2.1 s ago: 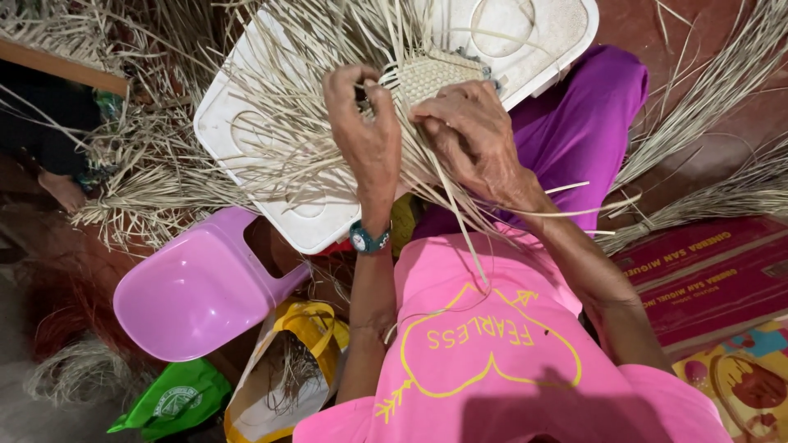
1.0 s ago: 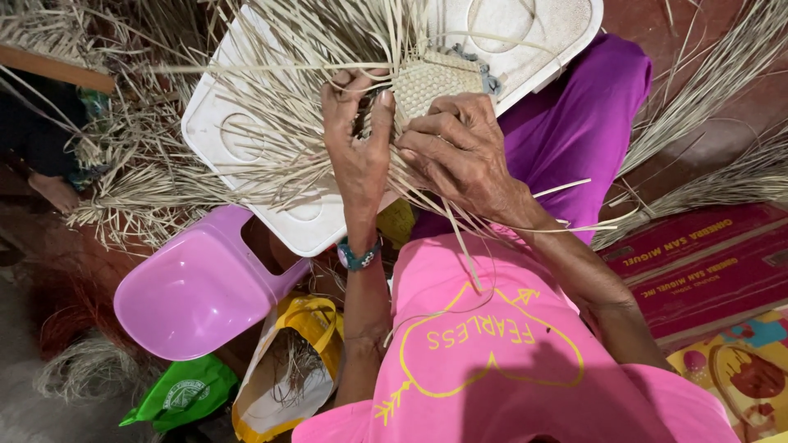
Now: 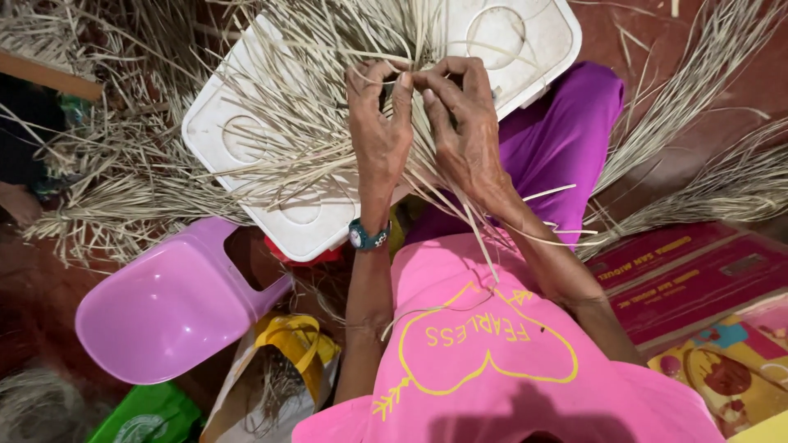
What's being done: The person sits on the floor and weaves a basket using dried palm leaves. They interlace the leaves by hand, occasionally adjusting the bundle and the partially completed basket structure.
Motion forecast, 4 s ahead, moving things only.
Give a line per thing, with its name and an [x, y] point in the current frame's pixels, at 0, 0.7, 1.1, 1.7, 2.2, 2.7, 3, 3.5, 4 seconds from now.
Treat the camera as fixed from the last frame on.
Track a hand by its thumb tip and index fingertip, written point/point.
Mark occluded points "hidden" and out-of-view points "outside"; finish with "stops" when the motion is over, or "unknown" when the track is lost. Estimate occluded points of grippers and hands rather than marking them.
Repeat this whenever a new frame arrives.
partially woven palm-leaf basket: [425, 98] [412, 112] [411, 115] [434, 119] [434, 119] [448, 100] [450, 98] [452, 106] [439, 114]
left hand: [406, 81]/[403, 71] [383, 93]/[391, 78] [372, 100]/[372, 77] [268, 182]/[231, 170] [427, 103]/[387, 8] [407, 66]/[405, 54] [422, 181]/[404, 53] [401, 166]/[404, 77] [394, 120]/[386, 117]
right hand: [427, 94]/[412, 78] [392, 96]/[391, 82] [386, 109]/[400, 104] [567, 256]/[551, 257] [469, 122]/[490, 71] [450, 186]/[491, 138] [436, 200]/[500, 133] stops

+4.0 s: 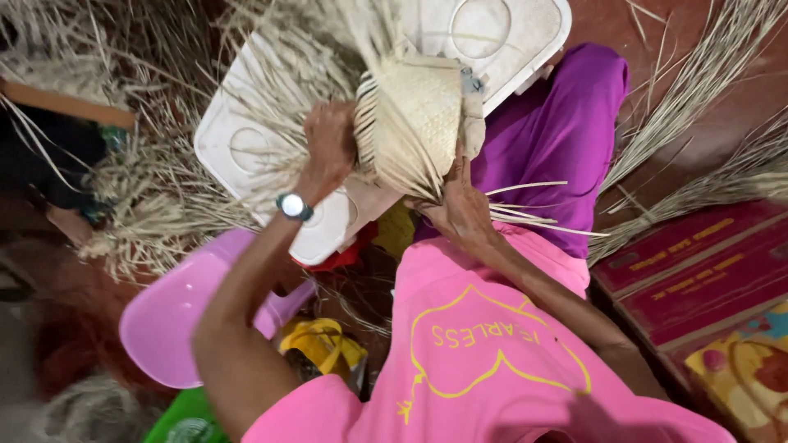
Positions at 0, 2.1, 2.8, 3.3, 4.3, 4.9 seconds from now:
partially woven palm-leaf basket: [412, 117] [422, 95] [441, 91] [434, 93] [386, 104] [407, 149]
left hand: [367, 127]/[359, 125] [345, 164]/[351, 132] [424, 139]/[402, 134] [411, 142]/[389, 119] [321, 147]/[324, 132] [284, 243]/[262, 224]

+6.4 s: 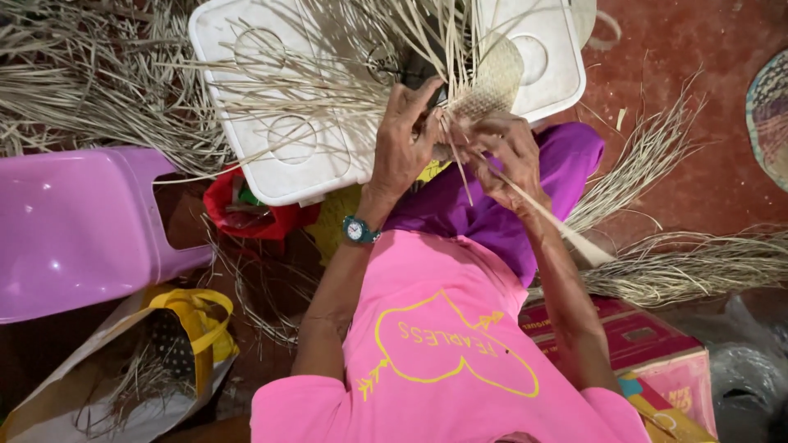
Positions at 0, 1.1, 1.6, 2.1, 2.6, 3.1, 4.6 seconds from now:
partially woven palm-leaf basket: [470, 89] [475, 91] [475, 101] [474, 108] [473, 105] [477, 109] [483, 102]
left hand: [436, 116]/[440, 82] [453, 106]/[433, 114] [462, 118]/[433, 120] [458, 125]/[430, 124] [462, 123]/[431, 125] stops
right hand: [472, 157]/[475, 140] [473, 131]/[470, 108] [480, 125]/[473, 96] [472, 100]/[472, 101] [469, 102]/[474, 97] [487, 144]/[487, 138] [488, 169]/[485, 163]

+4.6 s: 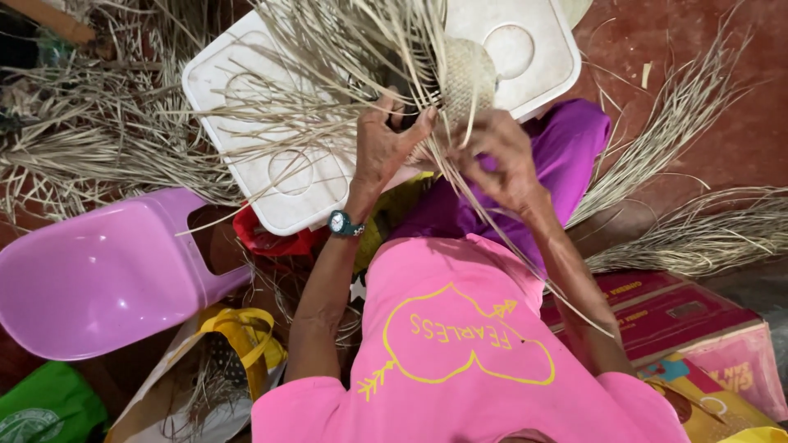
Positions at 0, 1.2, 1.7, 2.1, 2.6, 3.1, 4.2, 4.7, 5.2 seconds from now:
partially woven palm-leaf basket: [449, 89] [444, 89] [448, 85] [462, 94] [469, 102] [472, 101] [472, 100] [479, 100] [478, 105]
left hand: [433, 115]/[402, 127] [428, 117]/[401, 105] [432, 108]/[397, 94] [449, 119]/[423, 125] [463, 125]/[439, 121] [470, 133]/[461, 125] [467, 112]/[430, 109] [471, 113]/[431, 108] [459, 104]/[412, 86]
right hand: [461, 160]/[458, 154] [430, 85]/[436, 75] [481, 163]/[453, 137] [464, 119]/[451, 103] [477, 117]/[465, 108] [491, 106]/[485, 105] [475, 110]/[478, 107] [472, 116]/[479, 106] [419, 322]/[392, 314]

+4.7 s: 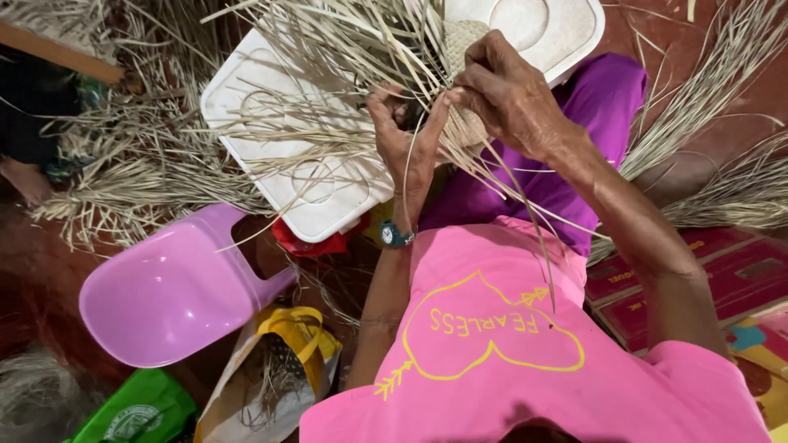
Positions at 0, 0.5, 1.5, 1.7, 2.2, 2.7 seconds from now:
partially woven palm-leaf basket: [456, 81] [460, 85] [462, 71] [460, 71] [462, 70] [457, 65]
left hand: [449, 98]/[406, 98] [436, 89]/[388, 76] [419, 123]/[414, 112] [417, 123]/[416, 112] [418, 122]/[421, 116] [417, 116]/[406, 100]
right hand: [449, 101]/[458, 88] [402, 336]/[375, 329] [459, 129]/[440, 110] [453, 123]/[435, 112] [436, 111]/[425, 87] [435, 95]/[425, 85]

